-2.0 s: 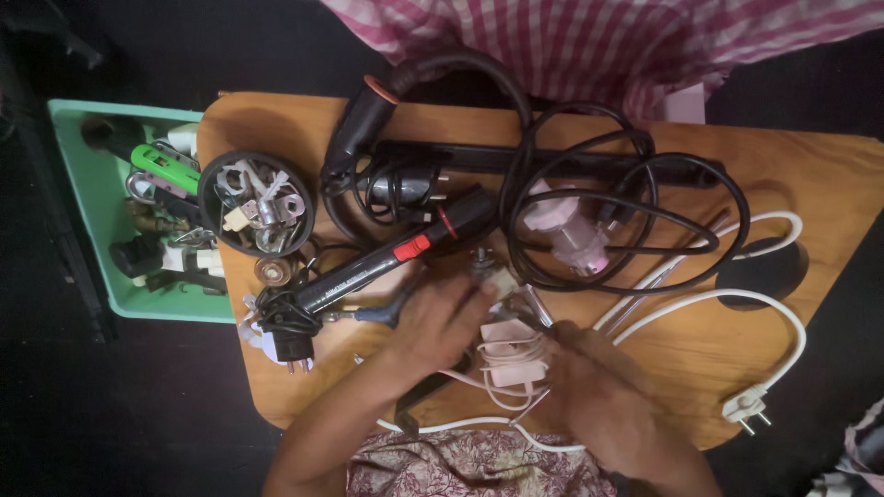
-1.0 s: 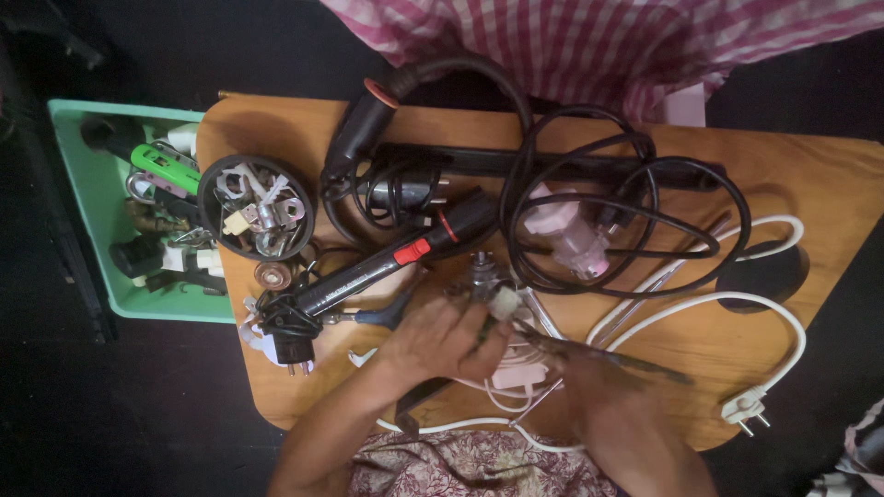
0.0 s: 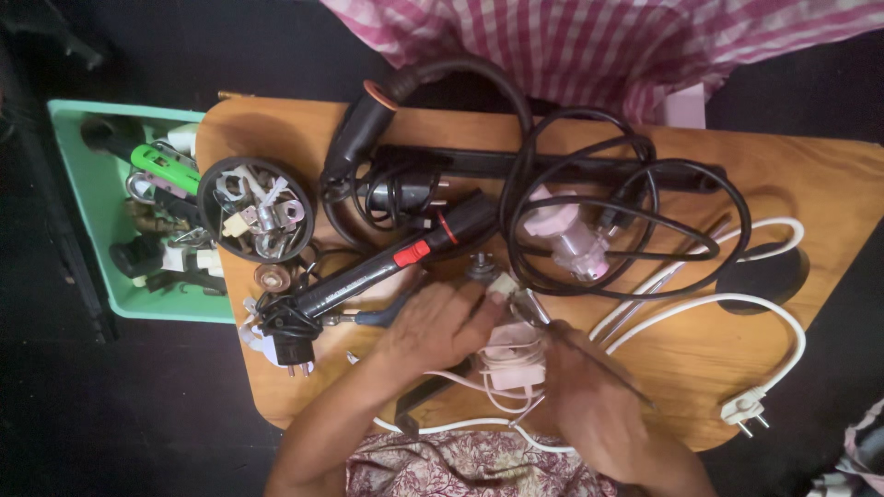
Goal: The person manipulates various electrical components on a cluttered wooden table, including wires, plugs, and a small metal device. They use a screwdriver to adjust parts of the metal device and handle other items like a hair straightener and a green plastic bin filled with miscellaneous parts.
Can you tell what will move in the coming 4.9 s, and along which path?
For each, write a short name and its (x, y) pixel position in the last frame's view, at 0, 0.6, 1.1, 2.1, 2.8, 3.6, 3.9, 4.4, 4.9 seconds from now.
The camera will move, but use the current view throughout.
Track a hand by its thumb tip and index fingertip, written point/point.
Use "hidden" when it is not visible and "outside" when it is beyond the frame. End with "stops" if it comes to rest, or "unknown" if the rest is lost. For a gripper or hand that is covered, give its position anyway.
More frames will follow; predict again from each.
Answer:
tubular hex socket wrench: hidden hidden hidden (445, 308) (445, 308) (445, 308) (445, 308) (449, 317) (461, 392)
flat hinged metal tool: (591, 353) (621, 378) (600, 344) (563, 311) (640, 321) stops
small beige and black fitting: (501, 290) (490, 291) (513, 310) (452, 287) (449, 310) (445, 335) (447, 332) stops
left hand: (480, 314)/(497, 293) (491, 316)/(478, 296) (496, 317)/(508, 318) (434, 293)/(437, 277) (473, 298)/(479, 287) (439, 343)/(419, 315) (437, 341)/(425, 316) (450, 355)/(438, 312) (418, 409)/(435, 379)
right hand: (560, 364)/(554, 348) (571, 372)/(562, 356) (576, 378)/(558, 343) (600, 343)/(598, 292) (504, 305)/(509, 289) (561, 296)/(563, 293) (561, 288)/(564, 286) (542, 288)/(549, 284) (555, 295)/(559, 288)

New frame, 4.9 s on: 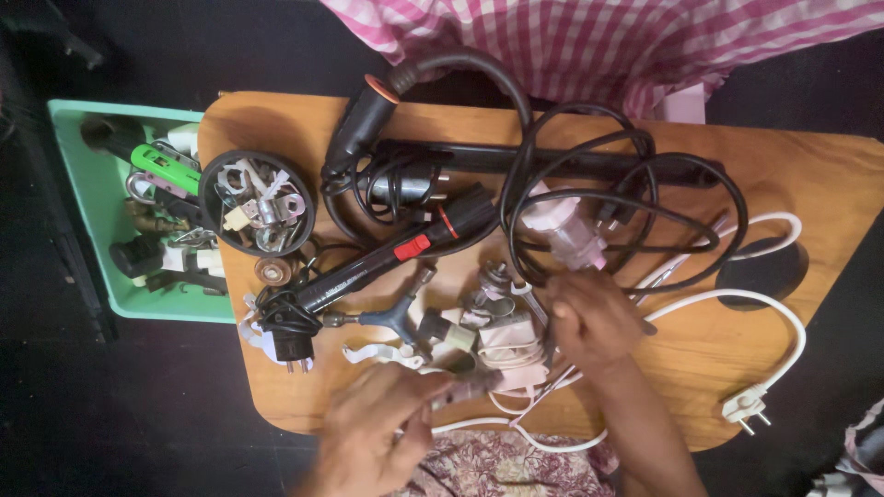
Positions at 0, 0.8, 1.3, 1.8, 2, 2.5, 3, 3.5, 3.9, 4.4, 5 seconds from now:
large steel padlock: (160, 195) (160, 195) (160, 195) (160, 195) (160, 195) (160, 195) (160, 195) (160, 195) (160, 195) (160, 195) (96, 251)
tubular hex socket wrench: (463, 389) (500, 285) (576, 293) (639, 300) (633, 307) (539, 287) (526, 282) (512, 276) stops
black flashlight with red switch: (387, 258) (387, 258) (387, 258) (387, 258) (387, 258) (453, 244) (445, 251) (453, 241) (410, 274) stops
black cable lock with orange ring: (362, 120) (362, 120) (362, 120) (362, 120) (371, 107) (359, 146) stops
black adapter wrapped in cord: (403, 185) (403, 185) (403, 185) (403, 185) (403, 185) (404, 202) (405, 215) (393, 215) stops
clear plastic filter with pink cap: (565, 225) (558, 221) (575, 226) (575, 226) (575, 226) (575, 226) (568, 210) (566, 212) (575, 212) stops
left hand: (418, 408)/(436, 378) (448, 279)/(464, 266) (506, 315)/(509, 297) (413, 204)/(377, 159) (415, 183)/(390, 135) (439, 254)/(408, 199) (430, 251)/(419, 222) (430, 263)/(430, 231) (247, 279)/(244, 279) (147, 201)/(141, 195) (62, 272)/(65, 265)
right hand: (555, 294)/(559, 287) (573, 255)/(595, 226) (510, 325)/(526, 290) (613, 325)/(606, 284) (609, 326)/(602, 281) (532, 299)/(559, 275) (496, 303)/(501, 271) (521, 274)/(513, 262) (529, 273)/(531, 261) (533, 269)/(530, 256) (525, 267)/(529, 254)

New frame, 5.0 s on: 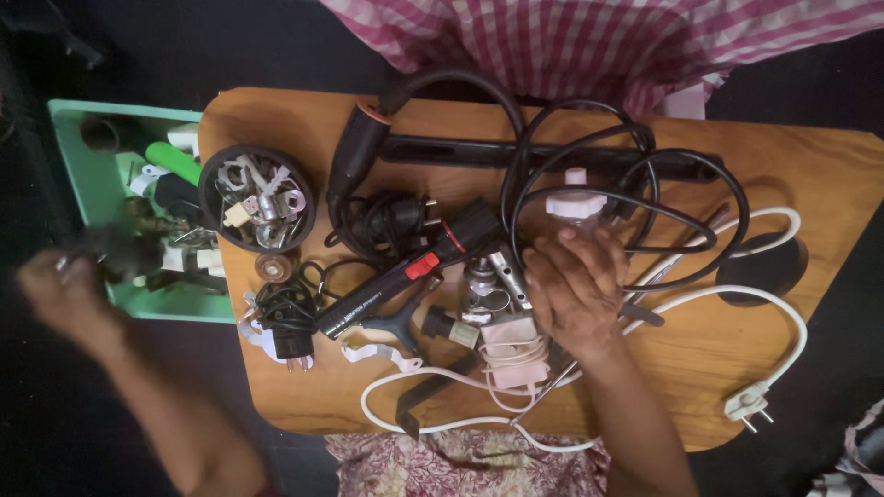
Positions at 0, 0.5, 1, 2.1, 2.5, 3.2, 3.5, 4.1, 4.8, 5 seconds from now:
large steel padlock: (97, 251) (413, 459) (558, 348) (528, 289) (520, 286) (524, 288) (522, 286) (525, 289) (521, 284) (520, 284)
clear plastic filter with pink cap: (575, 208) (579, 232) stops
left hand: (64, 272)/(68, 265) (352, 481)/(381, 452) (539, 373)/(542, 304) (516, 293)/(516, 254) (472, 315)/(474, 240) (311, 313)/(421, 226) (314, 309)/(424, 217) (390, 345)/(457, 234) (108, 249)/(105, 240) (192, 245)/(196, 242)
right hand: (525, 268)/(529, 254) (575, 439)/(542, 362) (555, 403)/(563, 301) (511, 317)/(555, 253) (504, 317)/(557, 251) (507, 315)/(557, 252) (506, 315)/(558, 251) (502, 315)/(558, 251) (507, 312)/(538, 259) (505, 313)/(536, 258)

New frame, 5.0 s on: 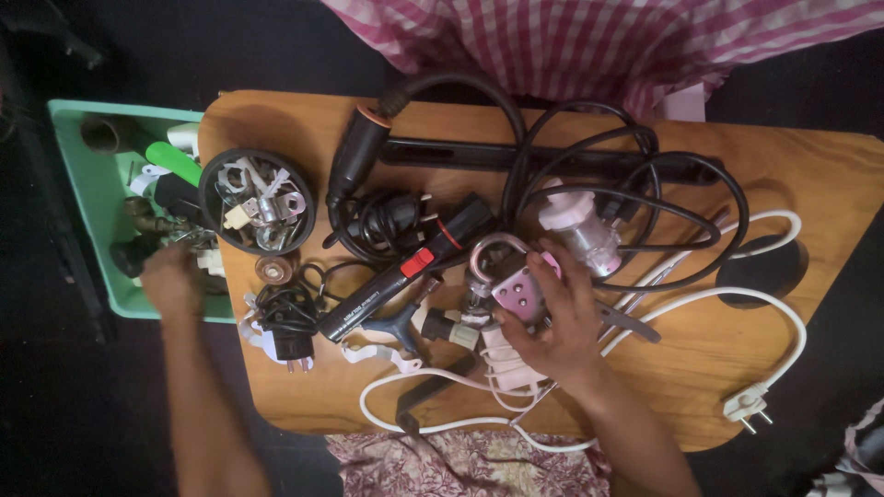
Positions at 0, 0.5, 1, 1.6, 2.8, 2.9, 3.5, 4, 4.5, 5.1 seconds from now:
large steel padlock: (517, 280) (517, 281) (524, 275) (529, 279) (527, 271) (534, 280) (485, 322) (410, 295) (449, 309) (467, 318)
thin dark metal picks: hidden (179, 232) (317, 480) hidden (622, 285) (622, 285) (649, 307) (585, 340) (531, 367) (521, 367)
left hand: (189, 242)/(193, 238) (208, 237)/(202, 245) (310, 401)/(308, 383) (567, 392)/(548, 367) (542, 296)/(500, 263) (553, 300)/(510, 265) (443, 305)/(477, 256) (322, 322)/(457, 230) (397, 304)/(473, 238) (422, 309)/(491, 265)
right hand: (503, 310)/(533, 254) (503, 309)/(535, 256) (505, 327)/(545, 281) (550, 372)/(561, 320) (618, 304)/(620, 263) (620, 305)/(619, 266) (663, 323)/(647, 305) (634, 325)/(600, 324) (548, 371)/(539, 352) (557, 402)/(555, 371)

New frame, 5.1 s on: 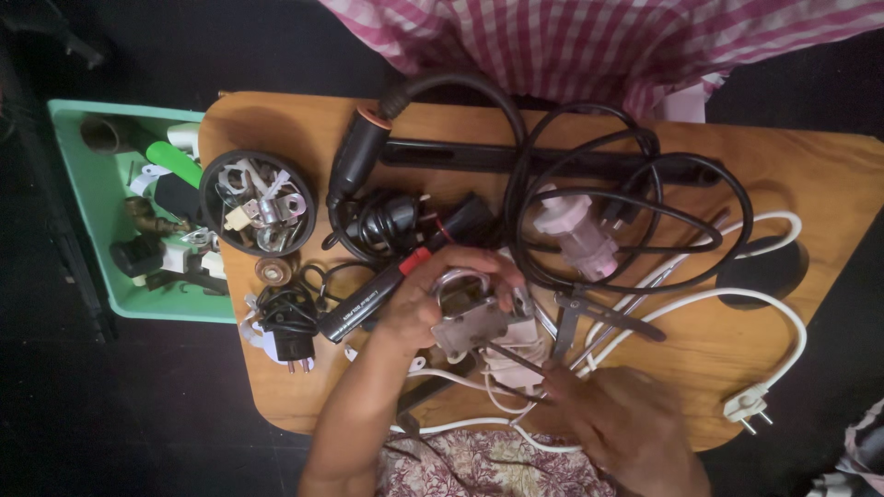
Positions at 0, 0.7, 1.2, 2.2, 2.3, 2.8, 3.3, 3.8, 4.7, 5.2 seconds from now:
large steel padlock: (468, 316) (453, 319) (474, 328) (476, 299) (475, 297) (479, 283) (476, 289) (482, 287) (470, 292) (468, 290)
thin dark metal picks: (522, 364) (508, 422) (467, 385) (514, 390) (552, 366) (557, 370) (588, 382) (559, 370) (566, 369) (583, 329)
left hand: (424, 307)/(492, 263) (361, 299)/(464, 277) (417, 355)/(496, 298) (475, 337)/(480, 228) (469, 334)/(468, 232) (461, 330)/(471, 201) (455, 322)/(474, 203) (454, 320)/(472, 200) (455, 339)/(471, 223) (455, 338)/(493, 224)
right hand: (558, 399)/(556, 368) (529, 414)/(525, 394) (497, 380)/(488, 372) (539, 370)/(528, 363) (560, 350)/(548, 342) (584, 321)/(559, 314) (590, 324)/(555, 316) (598, 334)/(569, 327) (595, 366)/(581, 360) (606, 340)/(598, 310)

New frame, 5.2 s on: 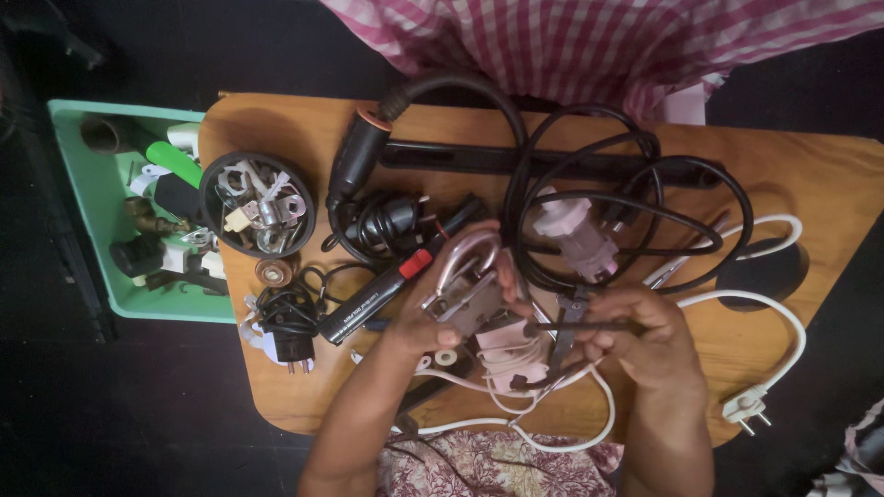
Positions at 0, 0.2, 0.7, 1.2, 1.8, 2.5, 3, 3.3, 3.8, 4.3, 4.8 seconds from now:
large steel padlock: (468, 290) (469, 295) (462, 293) (467, 300) (464, 295) (465, 300) (475, 302) (477, 302) (481, 318) (469, 301) (472, 301)
thin dark metal picks: (583, 329) (587, 333) (580, 369) (573, 383) (608, 330) (594, 334) (545, 382) (535, 379) (558, 352) (554, 363) (504, 380)
left hand: (455, 338)/(493, 223) (452, 341)/(485, 232) (440, 332)/(471, 235) (440, 333)/(480, 250) (442, 319)/(483, 239) (442, 325)/(487, 250) (459, 333)/(501, 263) (466, 338)/(507, 268) (490, 355)/(514, 288) (449, 330)/(479, 253) (463, 335)/(493, 259)
right hand: (606, 340)/(598, 310) (615, 343)/(605, 323) (615, 372)/(626, 361) (617, 393)/(613, 381) (640, 347)/(643, 327) (646, 339)/(599, 329) (559, 412)/(552, 392) (542, 401)/(535, 385) (570, 366)/(567, 352) (633, 409)/(568, 374) (513, 409)/(512, 407)

